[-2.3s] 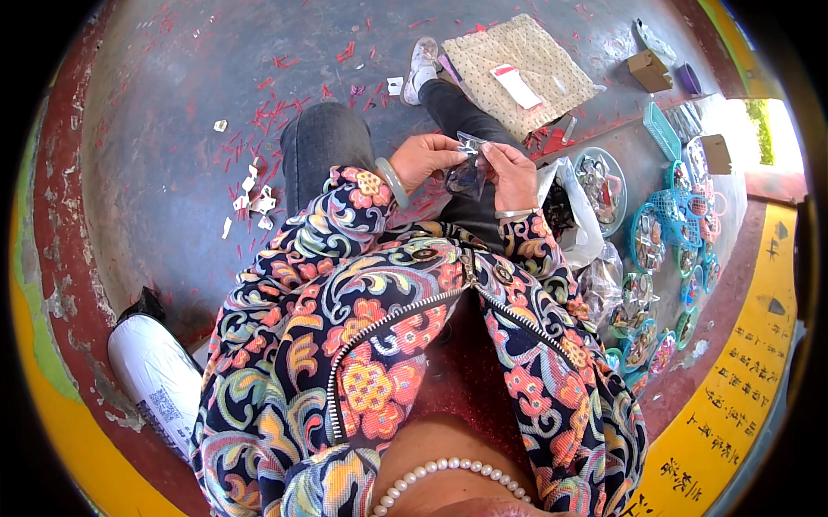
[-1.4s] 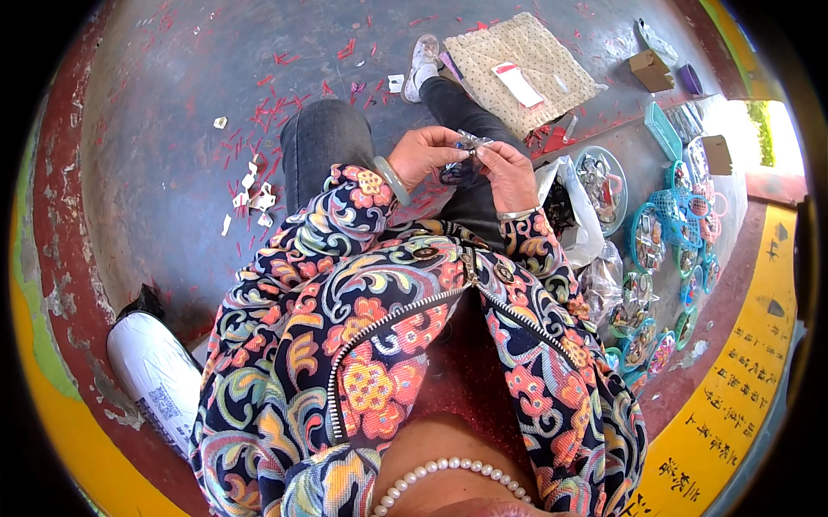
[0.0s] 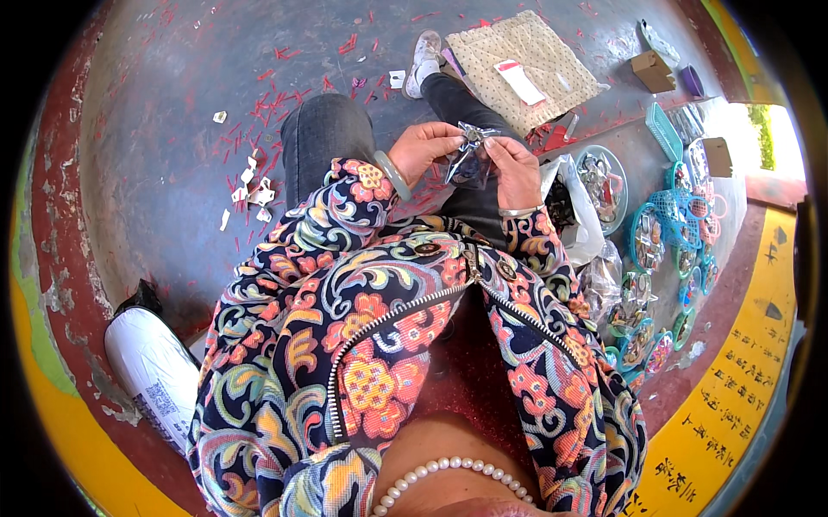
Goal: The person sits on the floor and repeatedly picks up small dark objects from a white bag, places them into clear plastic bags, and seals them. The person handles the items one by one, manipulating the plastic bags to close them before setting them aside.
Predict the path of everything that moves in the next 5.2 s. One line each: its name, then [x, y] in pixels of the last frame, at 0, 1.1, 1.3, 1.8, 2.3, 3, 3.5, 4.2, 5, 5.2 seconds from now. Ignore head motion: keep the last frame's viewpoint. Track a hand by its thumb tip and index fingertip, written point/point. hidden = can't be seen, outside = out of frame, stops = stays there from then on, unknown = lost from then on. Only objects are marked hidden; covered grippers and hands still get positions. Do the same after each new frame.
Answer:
small clear plastic bag with dark item: [470, 155] [468, 154] [472, 154] [476, 156] [493, 146] [484, 148] [480, 156] [469, 159] [465, 133] [472, 126]
right hand: [491, 143]/[483, 141] [473, 148]/[471, 142] [476, 147]/[473, 144] [481, 147]/[478, 143] [508, 139]/[511, 136] [495, 142]/[499, 141] [489, 142]/[486, 141] [488, 146]/[481, 138] [497, 137]/[475, 152] [490, 145]/[479, 145]

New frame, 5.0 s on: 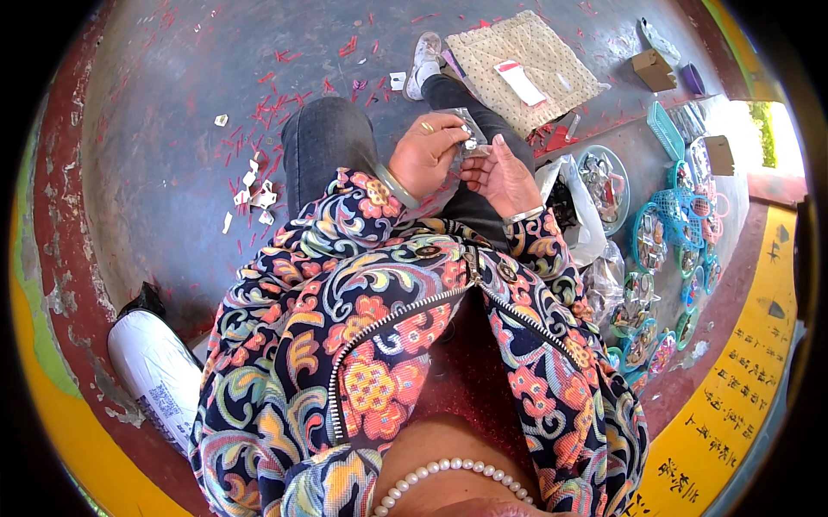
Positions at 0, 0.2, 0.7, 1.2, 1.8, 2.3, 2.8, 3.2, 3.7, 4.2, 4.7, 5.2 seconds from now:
small clear plastic bag with dark item: [466, 136] [472, 129] [476, 125] [480, 134] [463, 148] [462, 167] [456, 170] [458, 174] [460, 171] [466, 184] [462, 186] [468, 183]
left hand: [450, 146]/[465, 135] [452, 148]/[471, 134] [463, 145]/[467, 141] [465, 154]/[468, 152] [452, 142]/[457, 145] [451, 154]/[459, 155] [446, 157]/[452, 159] [445, 161]/[453, 160] [447, 164]/[456, 163] [459, 177]/[469, 174] [465, 188]/[480, 175] [467, 187]/[480, 173]
right hand: [497, 139]/[475, 154] [490, 148]/[479, 148] [485, 152]/[480, 145] [492, 147]/[487, 143] [477, 154]/[475, 147] [479, 151]/[471, 153] [477, 156]/[472, 156] [479, 162]/[471, 163] [478, 177]/[481, 166] stops

